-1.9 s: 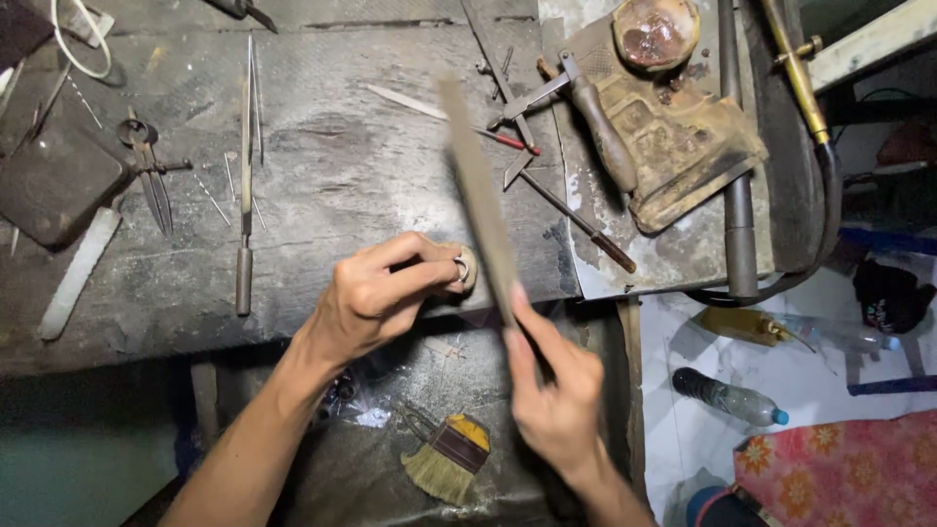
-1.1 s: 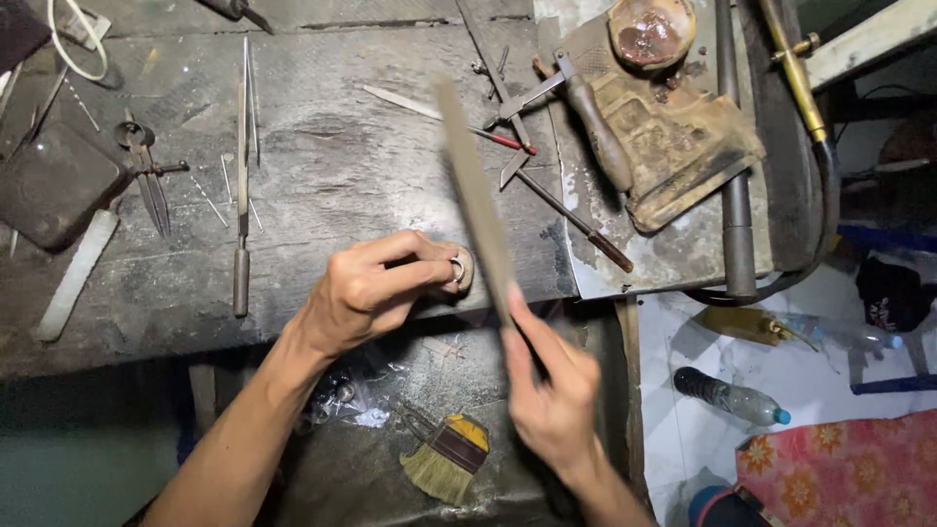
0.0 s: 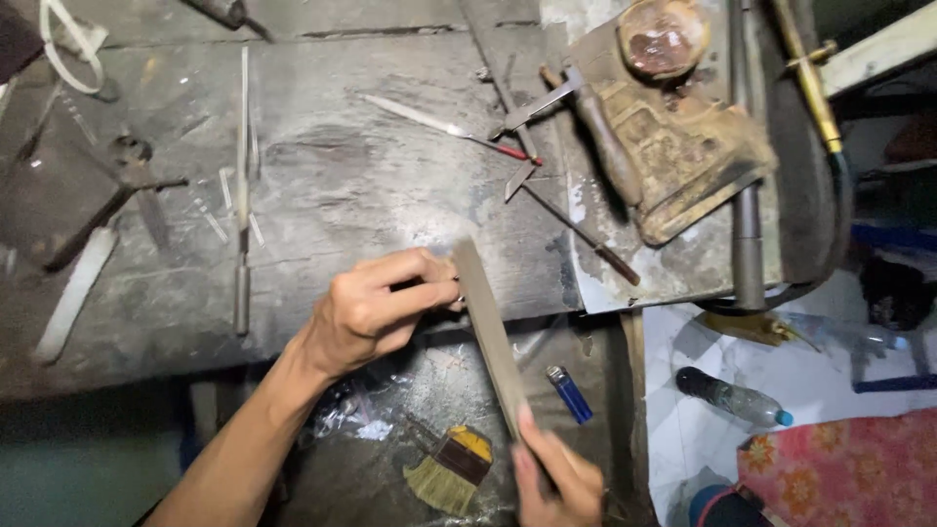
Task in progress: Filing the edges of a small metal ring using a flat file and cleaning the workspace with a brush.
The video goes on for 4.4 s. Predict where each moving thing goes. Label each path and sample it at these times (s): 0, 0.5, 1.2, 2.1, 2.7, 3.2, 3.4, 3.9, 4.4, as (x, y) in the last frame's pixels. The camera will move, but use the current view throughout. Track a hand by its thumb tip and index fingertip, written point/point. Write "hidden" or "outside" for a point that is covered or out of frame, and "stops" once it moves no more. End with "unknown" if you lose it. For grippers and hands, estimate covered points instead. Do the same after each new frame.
large flat metal file: (501, 366) (520, 328) (513, 299) (507, 389) (494, 276) (500, 364) (455, 235) (503, 397) (497, 265)
left hand: (430, 290)/(457, 290) (437, 294)/(456, 296) (437, 295)/(458, 299) (434, 294)/(456, 297) (464, 326)/(463, 303) (440, 299)/(457, 296) (446, 302)/(458, 307) stops
right hand: (524, 446)/(518, 413) (530, 435)/(539, 395) (520, 406)/(529, 369) (526, 471)/(530, 442) (514, 376)/(516, 335) (511, 447)/(518, 415) (492, 343)/(490, 301) (518, 489)/(521, 450) (509, 374)/(517, 334)

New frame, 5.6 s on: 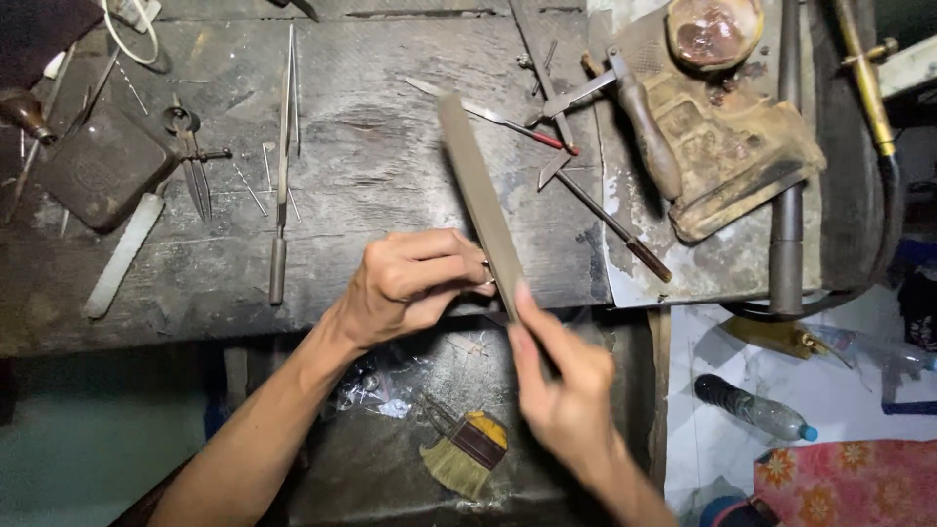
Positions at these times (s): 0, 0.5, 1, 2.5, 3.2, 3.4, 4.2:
large flat metal file: (495, 242) (518, 380) (528, 257) (532, 278) (527, 244) (539, 381) (554, 332)
small silver ring: (486, 271) (488, 268) (491, 276) (489, 278) (491, 280) (489, 276) (483, 291)
left hand: (478, 279)/(484, 285) (480, 279)/(481, 281) (480, 285)/(480, 286) (466, 280)/(480, 287) (469, 280)/(481, 292) (467, 279)/(480, 286) (484, 310)/(473, 271)
right hand: (516, 340)/(523, 300) (523, 465)/(534, 431) (529, 369)/(543, 329) (548, 385)/(555, 342) (548, 356)/(554, 308) (560, 465)/(563, 433) (553, 405)/(585, 376)

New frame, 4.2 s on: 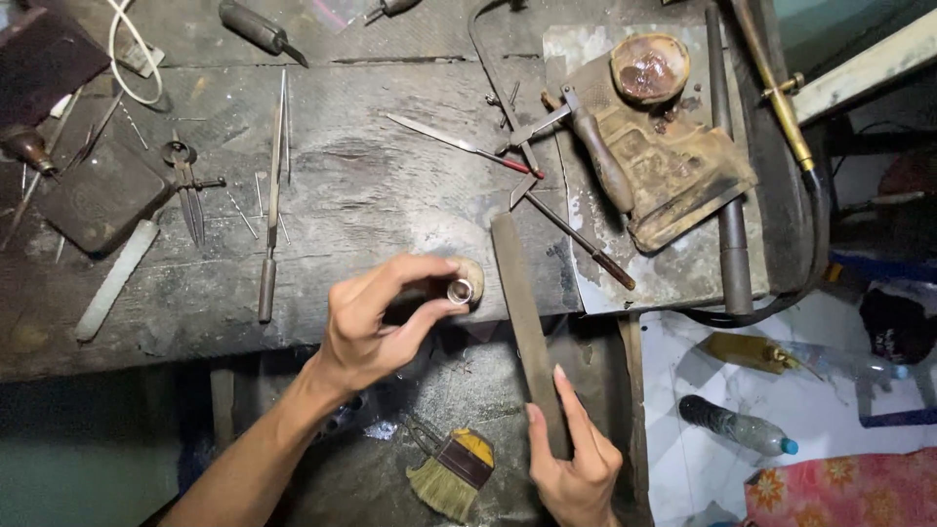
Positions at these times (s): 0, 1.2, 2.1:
large flat metal file: (530, 337) (495, 278) (496, 279)
small silver ring: (460, 290) (439, 329) (441, 334)
left hand: (462, 308)/(450, 272) (433, 344)/(426, 304) (434, 346)/(437, 336)
right hand: (533, 406)/(561, 375) (452, 343)/(464, 322) (449, 347)/(453, 326)

